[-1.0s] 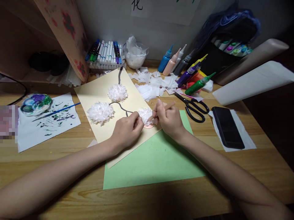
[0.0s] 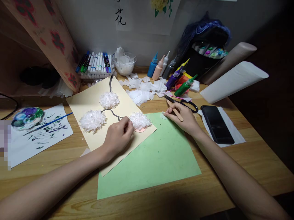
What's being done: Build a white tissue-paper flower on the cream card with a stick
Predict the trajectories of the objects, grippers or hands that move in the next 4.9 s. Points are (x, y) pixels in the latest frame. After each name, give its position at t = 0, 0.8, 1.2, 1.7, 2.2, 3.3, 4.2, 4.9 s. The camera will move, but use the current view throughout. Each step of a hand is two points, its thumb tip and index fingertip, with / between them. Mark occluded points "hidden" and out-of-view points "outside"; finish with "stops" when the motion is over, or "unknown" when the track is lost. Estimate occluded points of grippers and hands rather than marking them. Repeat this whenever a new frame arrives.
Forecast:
wooden craft stick: (175, 111) (166, 125) (167, 136) (163, 130) (164, 130) (159, 123) (152, 93) (157, 130)
small white tissue square: (165, 114) (147, 124) (147, 125) (145, 125) (144, 124) (142, 123) hidden hidden
small white tissue square: hidden hidden hidden hidden hidden hidden (143, 98) (141, 130)
left hand: (131, 123)/(127, 131) (131, 124)/(127, 131) (131, 124)/(127, 131) (131, 125)/(128, 131) (132, 126)/(128, 132) (132, 126)/(127, 132) (131, 125)/(127, 132) (134, 128)/(135, 128)
right hand: (164, 113)/(170, 113) (164, 129)/(162, 132) (166, 132)/(160, 143) (159, 122)/(158, 137) (159, 120)/(158, 137) (152, 114)/(155, 131) (146, 97)/(150, 96) (148, 135)/(153, 135)

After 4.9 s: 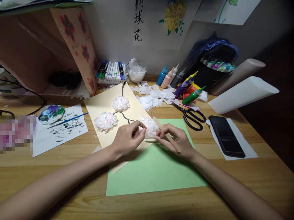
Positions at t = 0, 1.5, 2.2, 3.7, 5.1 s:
wooden craft stick: (166, 134) (160, 147) (161, 139) (153, 104) (169, 126)
small white tissue square: (151, 133) (141, 132) (141, 131) hidden hidden
small white tissue square: hidden hidden hidden (145, 103) (152, 132)
left hand: (144, 130)/(145, 131) (137, 129)/(135, 130) (135, 129)/(135, 130) (134, 128)/(134, 132) (134, 131)/(138, 130)
right hand: (157, 138)/(162, 139) (156, 144)/(154, 151) (159, 131)/(156, 146) (150, 106)/(149, 108) (159, 132)/(165, 130)

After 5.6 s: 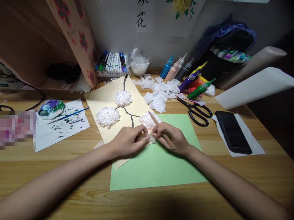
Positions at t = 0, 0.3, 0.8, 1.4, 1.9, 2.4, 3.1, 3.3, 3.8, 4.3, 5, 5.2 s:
wooden craft stick: (162, 131) (167, 131) (167, 145) (163, 134) (167, 140) (160, 135) (167, 138) (165, 135) (167, 139) (163, 132) (180, 123) (170, 111)
small white tissue square: (152, 138) (151, 133) (147, 128) (145, 127) (147, 127) hidden hidden hidden hidden hidden hidden hidden
left hand: (148, 137)/(145, 137) (144, 132)/(142, 132) (144, 129)/(141, 130) (141, 125)/(138, 128) (141, 125)/(139, 128) (140, 125)/(138, 129) (141, 126)/(140, 131) (145, 132)/(145, 134) (143, 130)/(143, 133) (141, 128)/(136, 134) stops
right hand: (156, 136)/(159, 138) (164, 136)/(160, 137) (166, 146)/(160, 149) (159, 127)/(158, 139) (166, 134)/(162, 145) (154, 129)/(155, 141) (162, 133)/(160, 144) (159, 130)/(159, 141) (164, 133)/(162, 145) (159, 125)/(157, 139) (170, 119)/(166, 124) (161, 113)/(162, 110)

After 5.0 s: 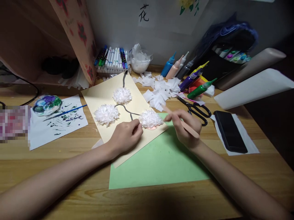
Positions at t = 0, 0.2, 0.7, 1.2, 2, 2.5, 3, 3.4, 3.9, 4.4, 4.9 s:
wooden craft stick: (181, 122) (171, 110) (180, 108) (175, 125) (166, 137) (165, 137) (172, 128) (193, 102) (192, 130) (174, 138) (168, 130)
small white tissue square: hidden hidden (167, 106) (152, 125) (150, 131) (150, 127) (148, 126) (151, 126) (153, 131) (152, 127) (151, 125)
small white tissue square: hidden hidden hidden hidden hidden hidden (155, 123) (176, 103) (181, 105) stops
left hand: (140, 126)/(135, 132) (139, 126)/(134, 133) (140, 125)/(135, 133) (146, 133)/(146, 130) (147, 133)/(144, 136) (148, 133)/(144, 135) (145, 134)/(143, 135) (145, 134)/(143, 135) (145, 136)/(143, 138) (145, 133)/(142, 134) (144, 132)/(141, 136)
right hand: (171, 117)/(167, 123) (161, 111)/(163, 108) (173, 108)/(173, 106) (160, 125)/(166, 124) (155, 136)/(155, 138) (154, 136)/(155, 137) (160, 127)/(162, 127) (181, 100)/(186, 100) (202, 125)/(175, 136) (174, 137)/(163, 142) (167, 122)/(161, 134)

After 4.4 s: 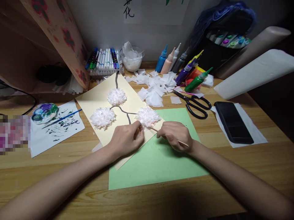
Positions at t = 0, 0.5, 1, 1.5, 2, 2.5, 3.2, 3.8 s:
wooden craft stick: (169, 136) (162, 127) (166, 123) (186, 106) (182, 108) (160, 127) (162, 143) (161, 135)
small white tissue square: (176, 100) (176, 100) (176, 100) (176, 100) (166, 108) (146, 126) (144, 127) (142, 126)
left hand: (142, 132)/(139, 134) (141, 131)/(137, 135) (141, 131)/(137, 135) (140, 131)/(136, 136) (139, 130)/(136, 135) (141, 129)/(140, 130) (138, 124)/(137, 126) (138, 124)/(136, 126)
right hand: (168, 134)/(159, 140) (159, 119)/(156, 132) (162, 114)/(158, 129) (179, 106)/(177, 109) (172, 112)/(176, 110) (153, 132)/(154, 133) (157, 141)/(158, 148) (154, 130)/(157, 142)

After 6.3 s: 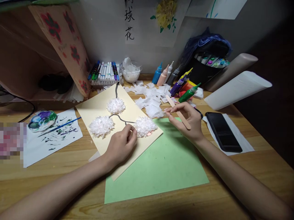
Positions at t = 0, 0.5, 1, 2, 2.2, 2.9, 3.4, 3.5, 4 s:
wooden craft stick: (178, 112) (176, 123) (190, 109) (169, 128) (165, 127) (175, 137) (175, 135) (180, 138) (173, 142)
small white tissue square: (160, 114) (157, 127) (173, 111) (155, 132) (153, 131) stops
right hand: (168, 115)/(173, 113) (165, 126)/(168, 123) (180, 110)/(186, 109) (162, 131)/(165, 131) (159, 131)/(161, 130) (175, 133)/(169, 144) (176, 128)/(171, 142) (183, 131)/(175, 147) (173, 137)/(170, 148)

